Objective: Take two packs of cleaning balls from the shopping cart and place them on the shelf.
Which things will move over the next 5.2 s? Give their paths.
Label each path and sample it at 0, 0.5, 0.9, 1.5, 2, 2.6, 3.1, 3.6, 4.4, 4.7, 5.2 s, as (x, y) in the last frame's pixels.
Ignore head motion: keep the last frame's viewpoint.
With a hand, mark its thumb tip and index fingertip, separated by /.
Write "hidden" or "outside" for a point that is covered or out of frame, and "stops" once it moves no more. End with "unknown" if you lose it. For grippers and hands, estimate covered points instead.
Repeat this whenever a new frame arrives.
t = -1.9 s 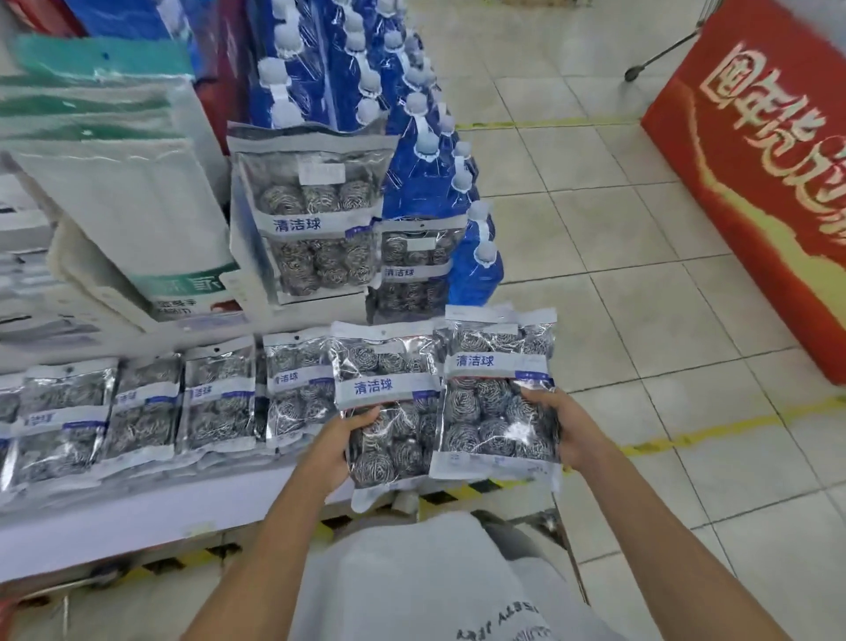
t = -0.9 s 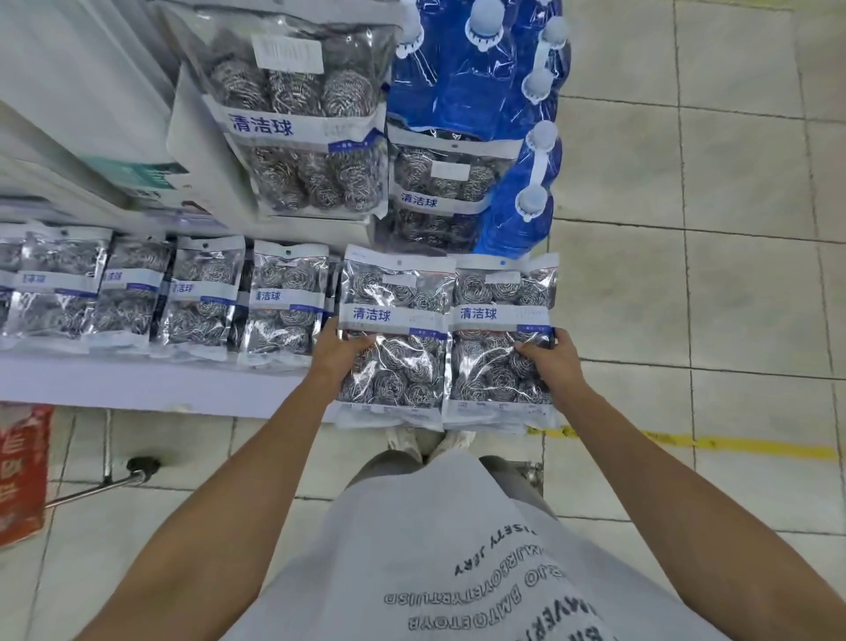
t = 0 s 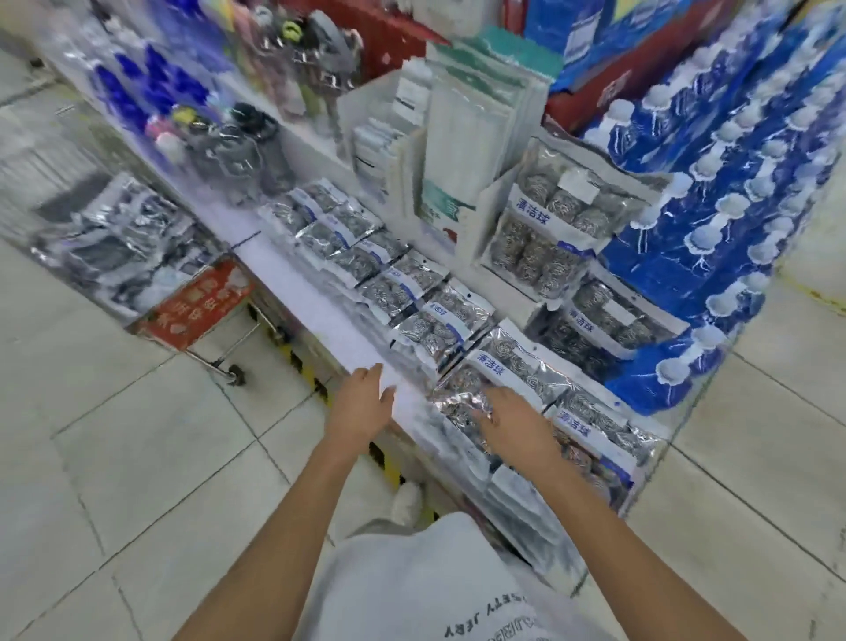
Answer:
large pack of steel cleaning balls: hidden (94, 248) (94, 248) (94, 248) (94, 248) (89, 242) (94, 250) (80, 234) (37, 230) (61, 241) (160, 263)
large pack of steel cleaning balls: hidden (142, 211) (142, 211) (142, 211) (142, 211) (135, 207) (142, 226) (124, 196) (71, 186) (97, 214) (180, 264)
left hand: (389, 385)/(378, 369) (212, 418)/(196, 406) (129, 374)/(118, 370) (68, 260)/(62, 264) (42, 232)/(40, 237) (78, 239)/(67, 248) (89, 233)/(87, 245) (64, 218)/(58, 220) (11, 209)/(25, 218) (21, 214)/(53, 227) (129, 252)/(145, 244)
right hand: (476, 410)/(481, 389) (284, 375)/(299, 361) (203, 320)/(213, 302) (150, 228)/(156, 228) (87, 182)/(100, 180) (131, 194)/(142, 186) (143, 217)/(151, 214) (119, 188)/(133, 189) (65, 166)/(101, 180) (102, 211)/(117, 207) (184, 261)/(216, 264)

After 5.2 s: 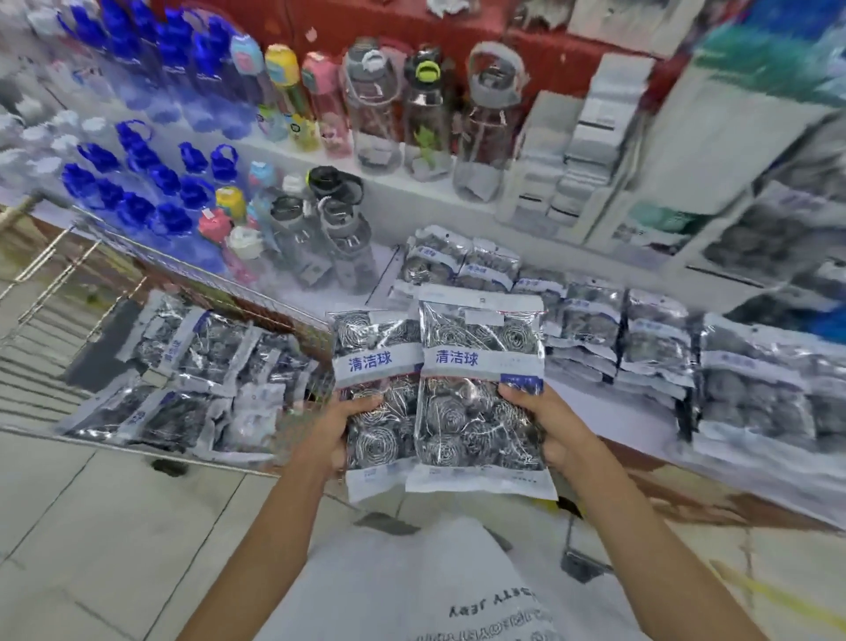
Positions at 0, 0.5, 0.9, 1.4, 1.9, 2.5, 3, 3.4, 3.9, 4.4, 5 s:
large pack of steel cleaning balls: (377, 397) (585, 425) (685, 423) (753, 391) (770, 379) (740, 381) (761, 378) (755, 368) stops
large pack of steel cleaning balls: (481, 391) (750, 481) outside outside outside outside outside outside outside hidden hidden
left hand: (386, 403)/(370, 382) (615, 440)/(594, 419) (731, 431)/(691, 404) (799, 382)/(755, 375) (821, 370)/(776, 370) (766, 366)/(716, 343) (773, 372)/(740, 354) (748, 423)/(698, 416) (634, 555)/(593, 558) (467, 511)/(431, 517) (276, 436)/(264, 447)
right hand: (493, 387)/(499, 372) (776, 484)/(748, 469) outside outside outside outside outside (819, 416)/(784, 388) (669, 470)/(628, 434) (496, 437)/(473, 411) (293, 363)/(291, 350)

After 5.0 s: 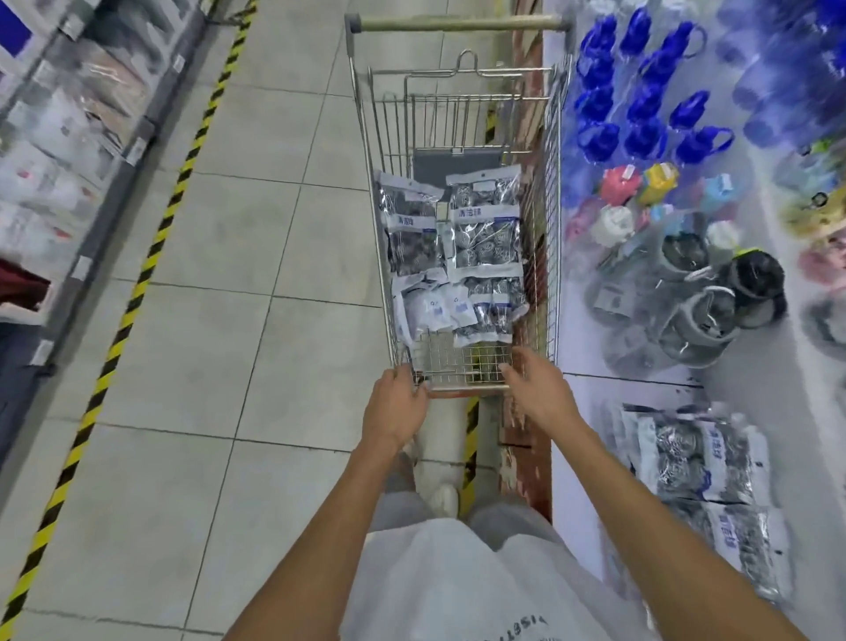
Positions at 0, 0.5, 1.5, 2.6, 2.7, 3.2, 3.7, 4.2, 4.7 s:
small pack of steel cleaning balls: (424, 312) (424, 312) (423, 304) (458, 267) (459, 262) (492, 323) (570, 482) (653, 513) (697, 491)
small pack of steel cleaning balls: (486, 309) (486, 309) (481, 308) (517, 290) (520, 294) (554, 398) (618, 608) outside (718, 611)
left hand: (423, 381)/(410, 368) (442, 309)/(430, 309) (442, 308)/(412, 301) (460, 260)/(458, 271) (467, 264)/(462, 271) (488, 334)/(484, 330) (555, 506)/(565, 495) (655, 550)/(669, 530) (711, 509)/(715, 493)
right hand: (501, 364)/(514, 348) (492, 291)/(501, 294) (476, 304)/(488, 300) (525, 272)/(530, 271) (523, 280)/(533, 278) (560, 394)/(573, 390) outside/(643, 636) outside (762, 629)/outside

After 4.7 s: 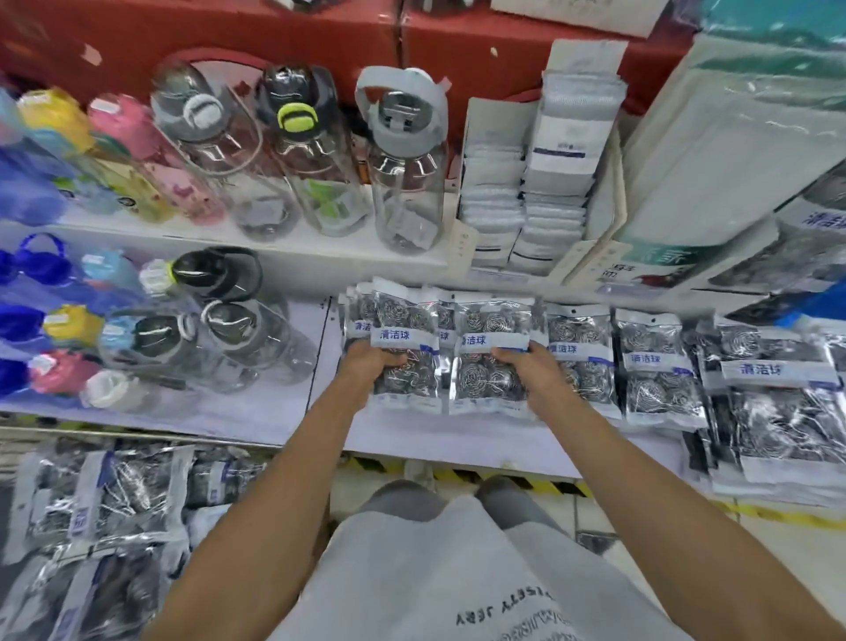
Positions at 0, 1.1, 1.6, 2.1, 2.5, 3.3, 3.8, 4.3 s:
small pack of steel cleaning balls: (404, 346) (385, 336) stops
small pack of steel cleaning balls: (492, 352) (466, 330) stops
small pack of steel cleaning balls: (208, 522) (208, 522) (208, 522) (208, 522) (208, 522) (215, 524) (203, 555) (105, 630)
small pack of steel cleaning balls: (218, 481) (218, 481) (218, 481) (218, 481) (218, 481) (218, 490) (220, 500) (161, 537)
left hand: (408, 366)/(398, 353) (356, 376)/(338, 369) (266, 607)/(248, 603) outside (198, 573)/(202, 582) (228, 499)/(222, 533) (225, 550)/(224, 547) (146, 602)/(162, 586)
right hand: (492, 351)/(502, 344) (452, 374)/(455, 354) (332, 522)/(323, 489) (224, 565)/(230, 529) (208, 512)/(215, 498) (225, 498)/(242, 478) (234, 506)/(245, 476) (167, 536)/(181, 513)

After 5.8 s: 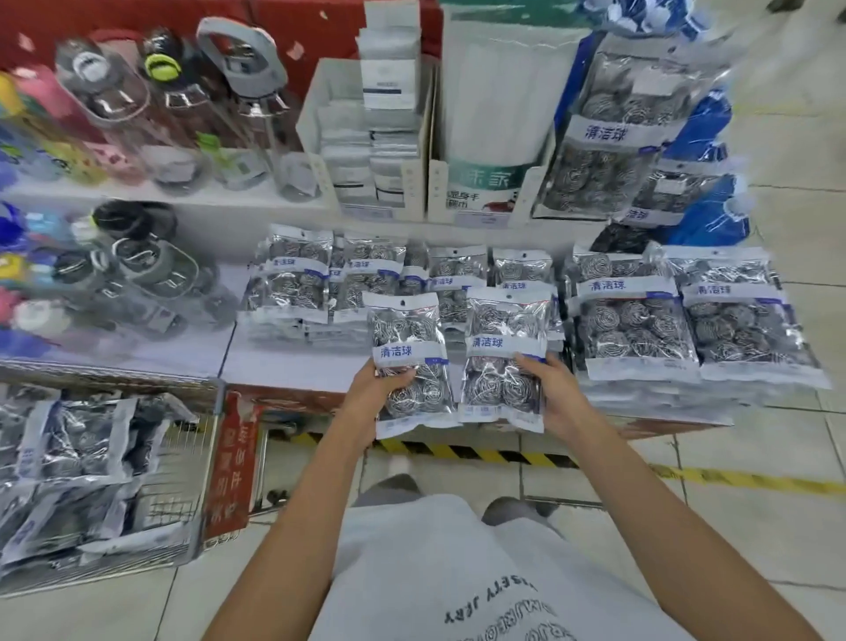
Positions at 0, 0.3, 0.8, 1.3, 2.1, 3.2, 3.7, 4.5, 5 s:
small pack of steel cleaning balls: (411, 363) (424, 320) (437, 297) (436, 290) (409, 280) stops
small pack of steel cleaning balls: (505, 357) (508, 318) (502, 292) (497, 287) (481, 286) stops
large pack of steel cleaning balls: (66, 439) (66, 439) (66, 439) (66, 439) (66, 439) (66, 439) (66, 439) (90, 449) (92, 445)
left hand: (420, 375)/(407, 360) (430, 321)/(421, 314) (441, 289)/(418, 271) (435, 281)/(409, 261) (324, 382)/(302, 383) (29, 567)/(26, 580) (14, 529)/(8, 551) (44, 515)/(46, 531) (41, 508)/(35, 518)
right hand: (509, 354)/(514, 349) (511, 306)/(524, 310) (504, 285)/(515, 284) (502, 279)/(517, 274) (400, 345)/(386, 322) (89, 478)/(88, 454) (18, 442)/(29, 420) (49, 442)/(61, 425) (61, 452)/(59, 442)

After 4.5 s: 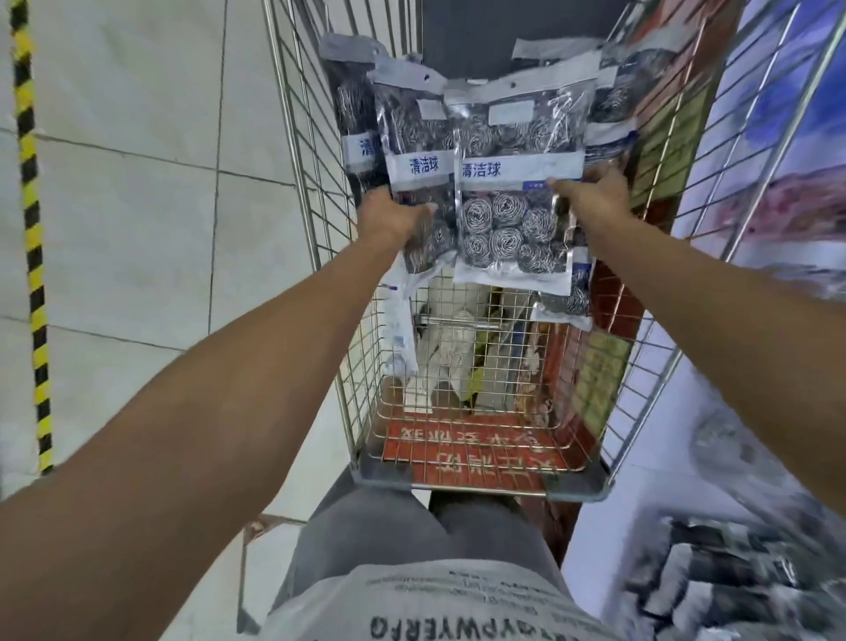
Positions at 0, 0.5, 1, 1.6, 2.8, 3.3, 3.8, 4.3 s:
large pack of steel cleaning balls: (419, 172) (430, 172) (396, 293) (332, 597) outside outside outside outside
large pack of steel cleaning balls: (518, 182) (526, 210) (595, 331) outside outside outside outside outside
left hand: (433, 209)/(410, 201) (444, 209)/(430, 188) (401, 372)/(397, 311) outside outside outside outside outside
right hand: (547, 181)/(571, 181) (529, 237)/(543, 211) (656, 422)/(688, 361) outside outside outside outside outside

